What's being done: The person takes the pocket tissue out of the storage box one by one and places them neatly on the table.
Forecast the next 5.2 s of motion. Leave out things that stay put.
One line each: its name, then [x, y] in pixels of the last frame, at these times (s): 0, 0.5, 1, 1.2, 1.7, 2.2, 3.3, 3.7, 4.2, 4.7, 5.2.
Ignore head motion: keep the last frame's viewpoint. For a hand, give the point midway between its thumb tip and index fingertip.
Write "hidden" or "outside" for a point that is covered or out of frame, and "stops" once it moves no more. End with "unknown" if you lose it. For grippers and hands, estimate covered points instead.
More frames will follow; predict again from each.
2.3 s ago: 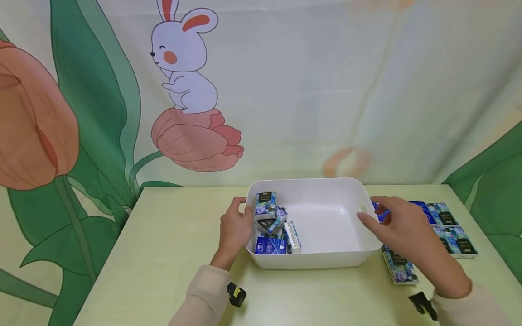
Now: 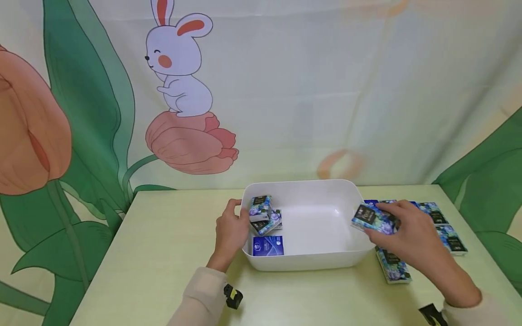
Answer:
floral pocket tissue pack: [374, 219] [433, 266] [419, 266] [420, 271] stops
blue pocket tissue pack: [268, 246] [268, 246] [268, 246] [268, 246] [268, 246] [267, 245] [375, 220] [438, 242] [452, 270] [443, 270] [447, 274]
right hand: [353, 213] [406, 254] [396, 244] [373, 225] [293, 217] [262, 236] [359, 217] [415, 235] [433, 264] [419, 254] [354, 217]

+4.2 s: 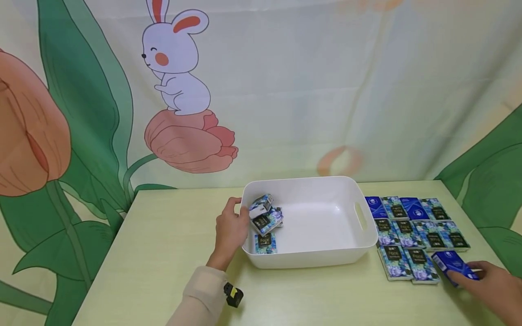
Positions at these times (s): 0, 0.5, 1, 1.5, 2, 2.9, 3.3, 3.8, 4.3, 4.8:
floral pocket tissue pack: [266, 243] [266, 243] [266, 243] [266, 243] [266, 242] [308, 231] [381, 227] [463, 248] [481, 261] [468, 263]
right hand: [435, 261] [421, 251] [355, 214] [286, 221] [262, 239] [297, 223] [360, 218] [428, 234] [453, 251] [439, 241]

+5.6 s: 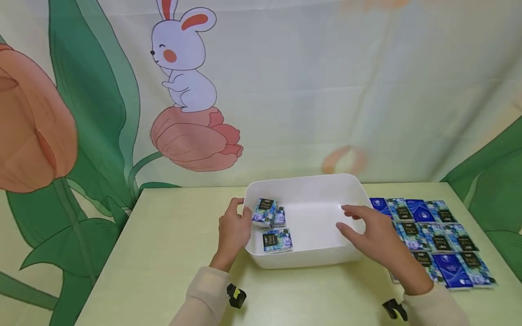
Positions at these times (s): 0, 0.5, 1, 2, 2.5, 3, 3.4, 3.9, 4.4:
floral pocket tissue pack: [277, 240] [277, 240] [276, 240] [370, 229] [416, 284] [416, 291] [415, 299] stops
right hand: [326, 211] [289, 217] [269, 231] [352, 223] [394, 275] unknown

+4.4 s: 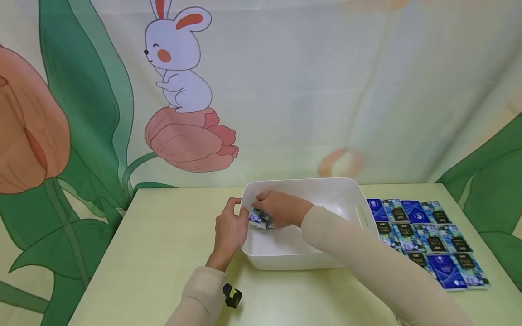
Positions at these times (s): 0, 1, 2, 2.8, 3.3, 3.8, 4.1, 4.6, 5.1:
floral pocket tissue pack: [260, 217] [360, 218] [439, 306] [444, 311] stops
floral pocket tissue pack: [274, 218] [274, 218] [274, 218] [274, 218] [274, 218] [267, 219] [269, 216] [325, 216] [439, 244]
right hand: [257, 209] [344, 214] [413, 290] [324, 189] [266, 199] [267, 218] [271, 215] [315, 213] [402, 231]

